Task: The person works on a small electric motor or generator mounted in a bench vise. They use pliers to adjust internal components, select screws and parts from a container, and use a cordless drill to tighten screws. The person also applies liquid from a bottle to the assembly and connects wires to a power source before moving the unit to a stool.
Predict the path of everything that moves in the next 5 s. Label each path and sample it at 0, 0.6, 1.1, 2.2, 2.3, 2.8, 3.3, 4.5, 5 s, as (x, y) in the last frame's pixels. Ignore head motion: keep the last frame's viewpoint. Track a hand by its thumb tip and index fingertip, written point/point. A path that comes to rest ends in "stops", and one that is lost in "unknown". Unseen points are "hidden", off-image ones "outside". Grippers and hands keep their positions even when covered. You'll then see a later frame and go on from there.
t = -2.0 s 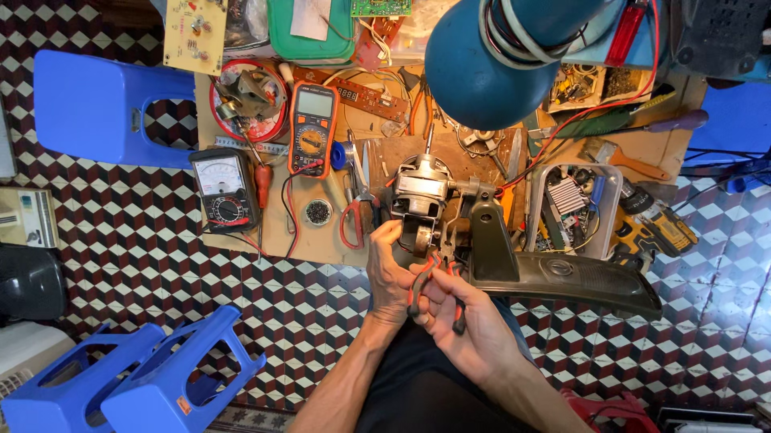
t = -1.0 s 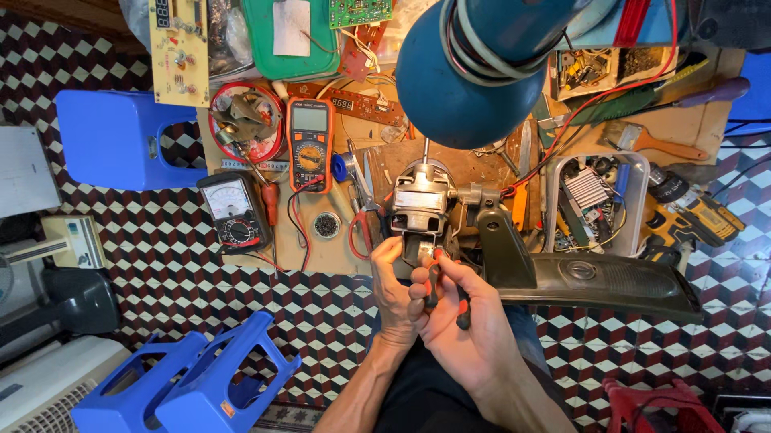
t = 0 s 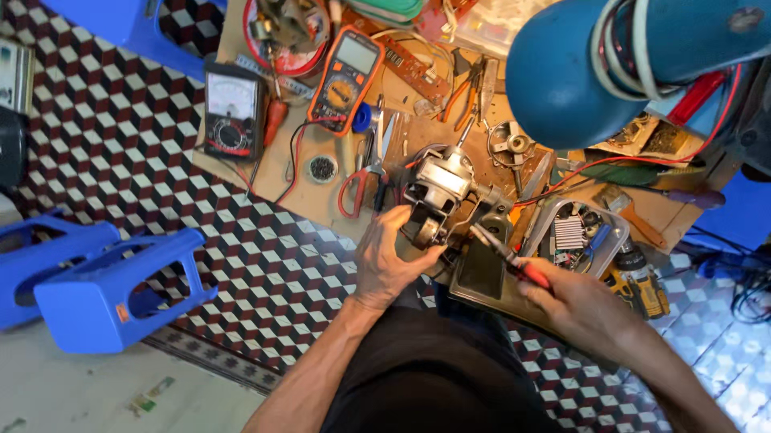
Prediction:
red and black pliers: (516, 261) (542, 275) (500, 275) (453, 287) (452, 286) (460, 274) (475, 274) (474, 285) (468, 277)
left hand: (439, 245)/(407, 212) (474, 292)/(449, 269) (447, 296)/(421, 269) (430, 309)/(406, 287) (433, 309)/(409, 286) (442, 306)/(415, 278) (450, 293)/(426, 269) (451, 290)/(428, 266) (447, 284)/(424, 259)
right hand: (519, 286)/(525, 282) (542, 294)/(539, 278) (501, 293)/(528, 294) (458, 286)/(456, 274) (458, 289)/(454, 272) (451, 280)/(445, 233) (477, 275)/(475, 241) (486, 294)/(484, 278) (483, 270)/(480, 267)

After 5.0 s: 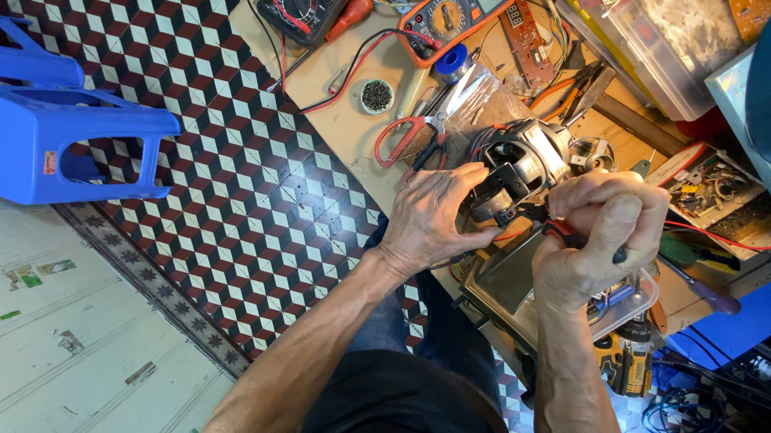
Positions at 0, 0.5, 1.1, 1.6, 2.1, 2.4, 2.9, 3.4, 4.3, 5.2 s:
red and black pliers: (552, 224) (547, 216) (546, 207) (618, 326) (619, 352) (646, 340) (614, 286) stops
left hand: (492, 230)/(481, 172) (491, 222)/(481, 163) (489, 230)/(480, 173) (478, 268)/(469, 206) (449, 301)/(437, 258) (455, 377)/(461, 370) (560, 426)/(583, 416) (505, 396)/(525, 383) (526, 376)/(539, 362) (507, 326)/(498, 320)
right hand: (632, 203)/(598, 207) (618, 187)/(590, 200) (601, 201)/(579, 183) outside/(742, 371) outside/(691, 401) (758, 410)/(724, 382) (697, 375)/(698, 371) (549, 320)/(582, 317) (564, 326)/(561, 339) (561, 324)/(569, 316)

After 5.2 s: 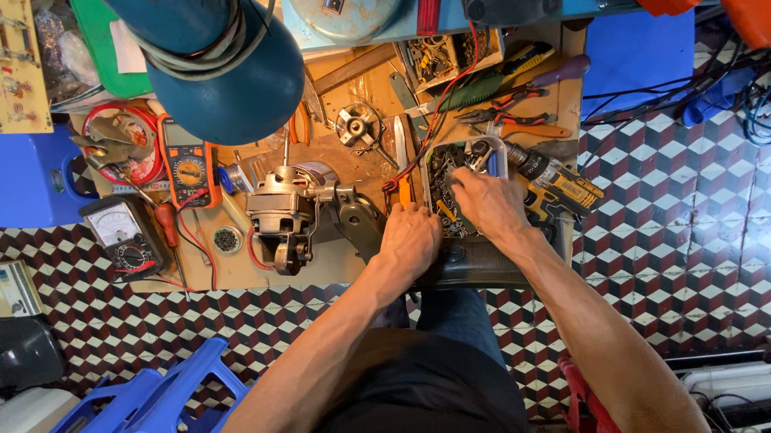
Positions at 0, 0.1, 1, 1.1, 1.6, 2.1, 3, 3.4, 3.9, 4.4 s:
small metal screw: hidden hidden hidden hidden hidden hidden hidden hidden (441, 170) (432, 184)
left hand: (434, 230)/(428, 232) (432, 237)/(428, 235) (425, 235)/(422, 229) (425, 234)/(422, 228) (423, 232)/(421, 223) (427, 213)/(429, 194) (432, 215)/(428, 202) (429, 219)/(429, 197) (432, 178)/(432, 170) (423, 194)/(431, 186)
right hand: (455, 189)/(456, 177) (447, 199)/(440, 187) (451, 191)/(442, 177) (457, 191)/(445, 180) (456, 187)/(447, 175) (457, 180)/(450, 169) (429, 159)/(430, 150) (423, 158)/(429, 148) (456, 164)/(457, 173) (437, 195)/(442, 179)

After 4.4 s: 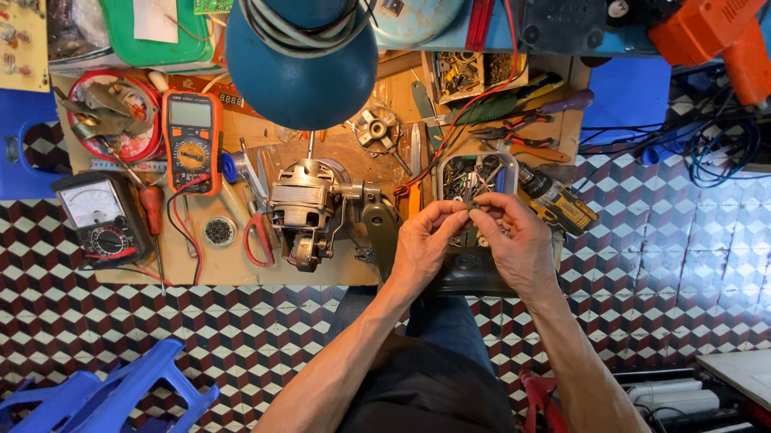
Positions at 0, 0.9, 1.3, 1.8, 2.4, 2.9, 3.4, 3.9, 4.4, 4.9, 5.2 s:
left hand: (463, 215)/(468, 208) (443, 195)/(439, 178) (475, 205)/(483, 200) (485, 220)/(475, 206) (484, 218)/(473, 203) (492, 211)/(482, 195) (474, 190)/(475, 179) (485, 195)/(484, 199) (493, 203)/(483, 208) (482, 194)/(471, 174) (473, 200)/(460, 178)
right hand: (476, 217)/(479, 203) (521, 205)/(524, 200) (533, 169)/(523, 157) (502, 188)/(500, 188) (497, 175)/(492, 176) (522, 173)/(522, 174) (519, 186)/(504, 188) (522, 193)/(525, 194) (524, 195)/(523, 194) (494, 183)/(488, 180) (500, 190)/(504, 189)

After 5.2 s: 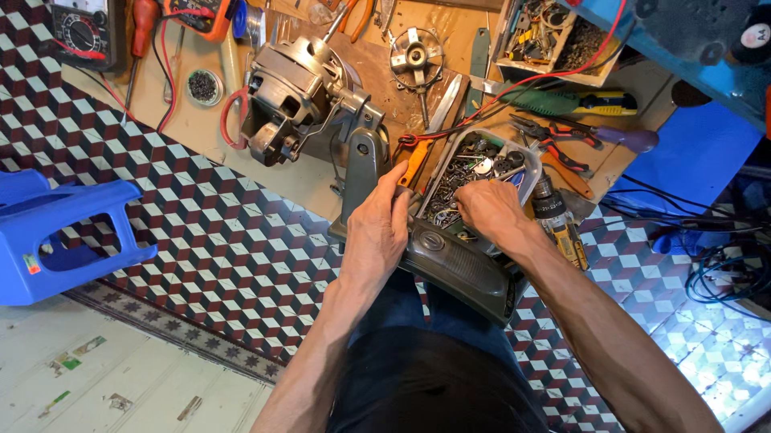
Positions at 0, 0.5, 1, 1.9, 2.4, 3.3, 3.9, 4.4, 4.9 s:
small metal fastener: hidden hidden hidden hidden (474, 175) (486, 202) hidden hidden hidden
left hand: (404, 195)/(402, 163) (403, 203)/(400, 170) (402, 206)/(397, 171) (410, 212)/(404, 177) (409, 211)/(402, 174) (481, 217)/(485, 200) (447, 203)/(441, 186) (449, 194)/(445, 149) (448, 197)/(454, 145)
right hand: (461, 203)/(467, 205) (455, 196)/(451, 190) (454, 191)/(450, 188) (451, 185)/(455, 186) (478, 174)/(477, 178) (498, 203)/(487, 210) (574, 251)/(557, 254) (478, 172)/(476, 148) (496, 177)/(488, 166)

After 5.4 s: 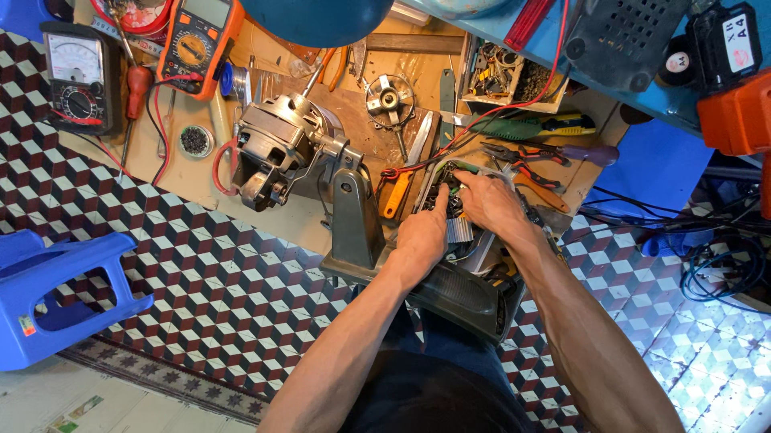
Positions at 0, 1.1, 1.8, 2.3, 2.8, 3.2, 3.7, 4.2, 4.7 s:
small silver screw: hidden hidden hidden hidden hidden (440, 200) (320, 221) (275, 224) (304, 236)
left hand: (434, 232)/(438, 182) (441, 234)/(438, 188) (440, 227)/(435, 195) (439, 231)/(437, 196) (442, 227)/(438, 192) (447, 241)/(447, 208) (301, 233)/(313, 215) (260, 230)/(276, 214) (291, 246)/(309, 227)
right hand: (467, 189)/(458, 172) (470, 195)/(466, 187) (445, 178)/(451, 168) (446, 179)/(451, 166) (455, 184)/(460, 180) (454, 189)/(453, 178) (330, 217)/(322, 201) (278, 236)/(286, 207) (309, 246)/(319, 218)

